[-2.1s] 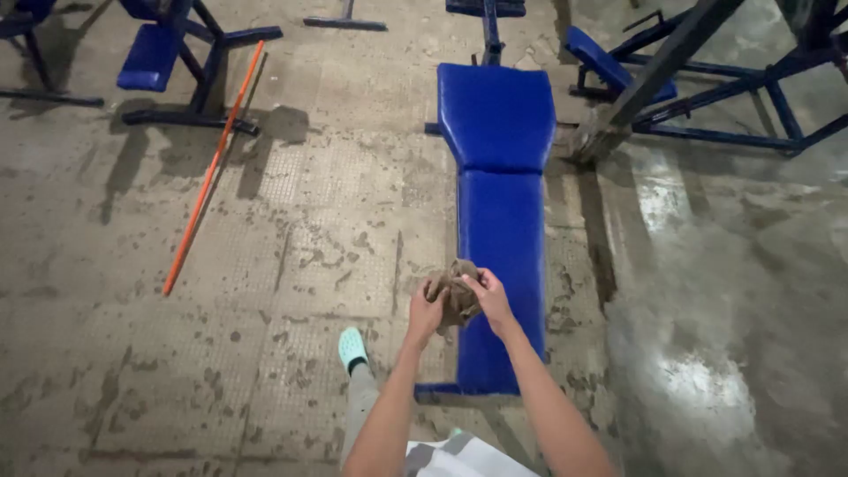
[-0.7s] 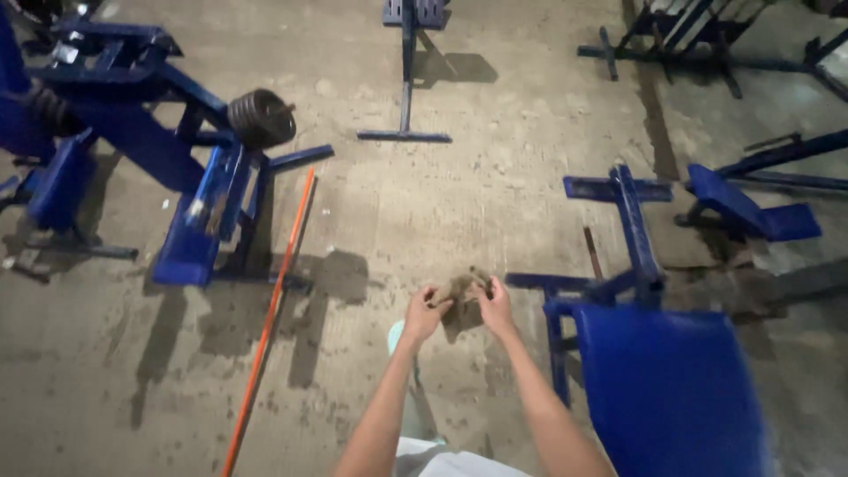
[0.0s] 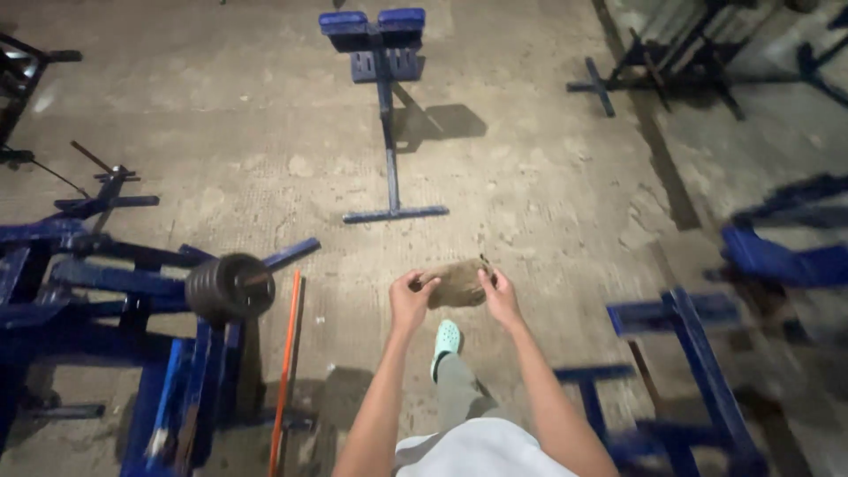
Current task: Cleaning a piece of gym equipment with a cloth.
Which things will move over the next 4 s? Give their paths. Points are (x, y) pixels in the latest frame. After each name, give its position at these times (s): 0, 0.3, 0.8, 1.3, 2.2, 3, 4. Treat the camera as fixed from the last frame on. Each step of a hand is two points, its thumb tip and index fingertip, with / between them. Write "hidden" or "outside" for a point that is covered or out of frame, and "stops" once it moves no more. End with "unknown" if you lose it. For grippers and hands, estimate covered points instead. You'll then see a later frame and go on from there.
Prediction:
brown cleaning cloth: (457, 284) (437, 200) (409, 106) (401, 19) outside (400, 3) outside
left hand: (437, 282)/(430, 281) (416, 191)/(408, 188) (391, 81)/(389, 87) outside outside outside outside
right hand: (480, 274)/(479, 274) (453, 189)/(451, 189) (422, 103)/(424, 102) (417, 22)/(422, 25) outside/(407, 0) (398, 3)/(406, 14) (400, 25)/(389, 22)

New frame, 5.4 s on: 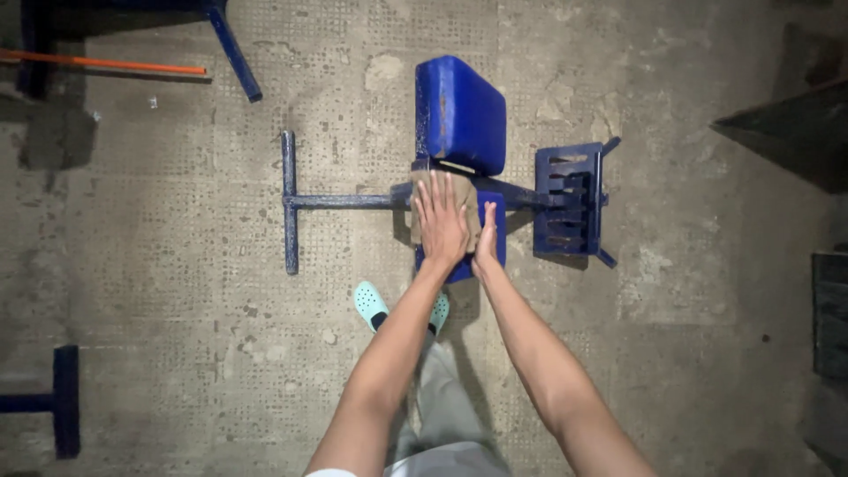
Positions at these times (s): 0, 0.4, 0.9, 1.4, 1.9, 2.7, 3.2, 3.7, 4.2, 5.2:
brown cleaning cloth: (444, 207) (451, 224) (454, 250) (452, 221) (442, 194) (472, 197) (478, 211) (461, 220) (455, 202) (481, 217)
left hand: (463, 206)/(445, 172) (467, 229)/(450, 197) (469, 260)/(455, 226) (476, 234)/(461, 196) (472, 207)/(461, 173) (500, 215)/(492, 182) (495, 226)/(495, 194) (472, 236)/(436, 208) (427, 214)/(401, 214) (455, 210)/(409, 202)
right hand: (494, 205)/(487, 201) (499, 211)/(487, 201) (492, 231)/(490, 216) (482, 244)/(486, 230) (474, 206)/(476, 198) (509, 220)/(499, 219) (510, 217)/(504, 214) (460, 229)/(462, 208) (460, 179)/(470, 173) (471, 202)/(480, 183)

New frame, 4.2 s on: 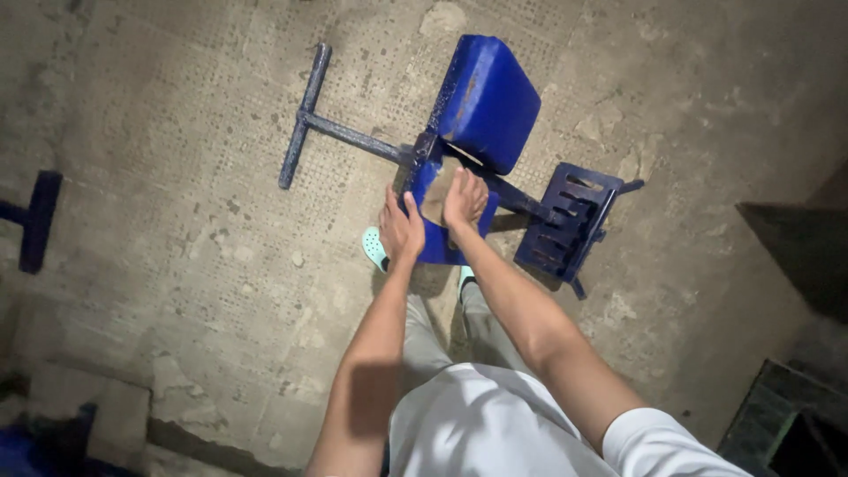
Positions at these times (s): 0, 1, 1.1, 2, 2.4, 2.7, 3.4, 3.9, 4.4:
brown cleaning cloth: (447, 191) (462, 215) (459, 223) (465, 240) (448, 240) (464, 231) (454, 195) (464, 241) (449, 254)
left hand: (409, 194)/(387, 184) (435, 201)/(397, 176) (436, 200)/(397, 175) (436, 201)/(399, 179) (438, 202)/(401, 180) (439, 200)/(402, 180) (424, 196)/(400, 177) stops
right hand: (459, 172)/(472, 169) (458, 197)/(474, 183) (448, 208)/(470, 190) (463, 235)/(483, 231) (430, 243)/(447, 223) (464, 217)/(485, 207) (428, 182)/(439, 163) (460, 233)/(484, 232) (458, 253)/(458, 263)

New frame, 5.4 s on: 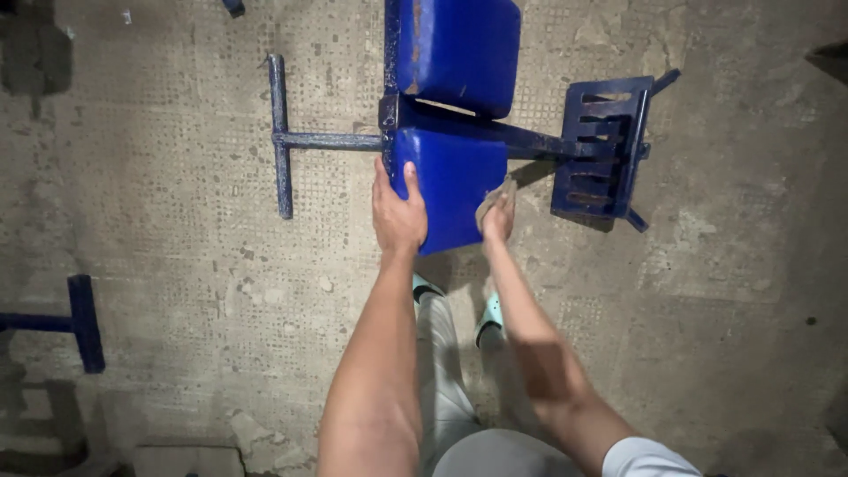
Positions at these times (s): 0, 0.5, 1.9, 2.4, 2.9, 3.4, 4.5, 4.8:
brown cleaning cloth: (496, 203) (468, 144) (455, 211) (492, 218) (460, 224) (489, 187) outside outside
left hand: (410, 165)/(374, 157) (409, 164)/(373, 157) (414, 165)/(360, 153) (421, 166)/(369, 159) (412, 161)/(359, 153) (400, 161)/(354, 153) (387, 56)/(365, 35) (371, 53)/(345, 25)
right hand: (507, 192)/(513, 190) (449, 124)/(452, 122) (425, 224)/(445, 197) (494, 211)/(511, 220) (457, 222)/(480, 226) (496, 177)/(509, 178) (392, 37)/outside outside

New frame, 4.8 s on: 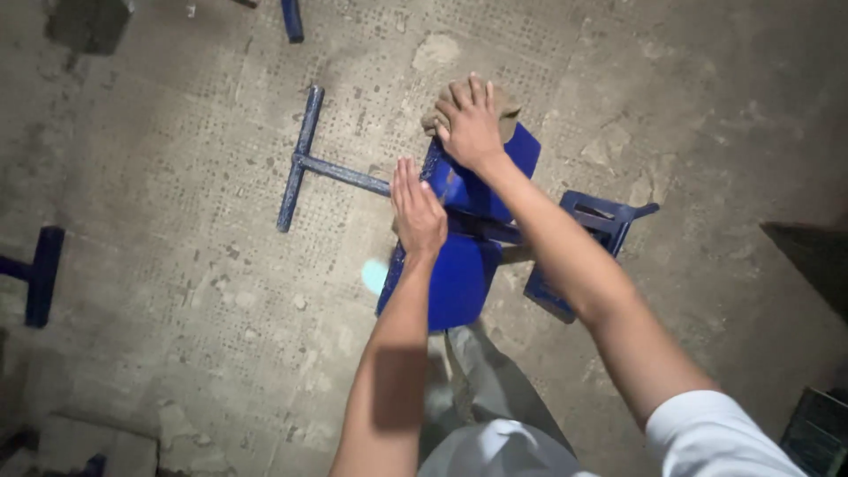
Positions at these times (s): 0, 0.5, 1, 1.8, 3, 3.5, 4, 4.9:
brown cleaning cloth: (477, 111) (463, 144) (473, 132) (482, 128) (509, 192) (522, 195) (486, 195) (524, 149)
left hand: (424, 184)/(409, 157) (429, 189)/(407, 164) (430, 189)/(422, 169) (442, 196)/(424, 173) (468, 201)/(463, 169) (465, 199)/(463, 168) (463, 202)/(458, 169) (463, 205)/(459, 174)
right hand: (438, 124)/(441, 103) (425, 199)/(410, 183) (444, 145)/(444, 124) (457, 138)/(469, 105) (501, 194)/(516, 193) (517, 192)/(534, 184) (464, 207)/(481, 186) (515, 126)/(523, 124)

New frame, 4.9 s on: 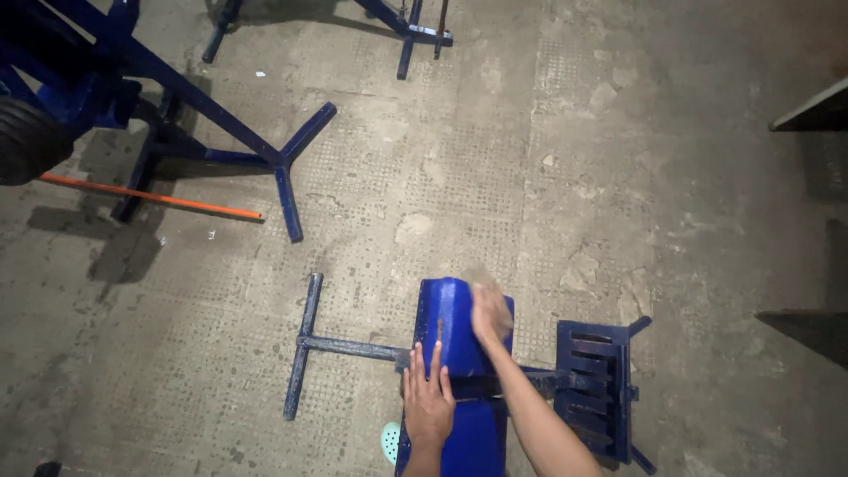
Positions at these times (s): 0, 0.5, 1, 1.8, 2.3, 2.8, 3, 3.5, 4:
brown cleaning cloth: (492, 301) (461, 292) (498, 297) (465, 344) (502, 338) (474, 356) (492, 344) (503, 299) (471, 285)
right hand: (479, 285)/(486, 280) (447, 283)/(452, 272) (493, 296)/(503, 288) (449, 367)/(458, 336) (494, 339)/(507, 335) (454, 374)/(461, 349) (481, 349)/(495, 334) (499, 289)/(505, 283) (457, 277)/(464, 272)

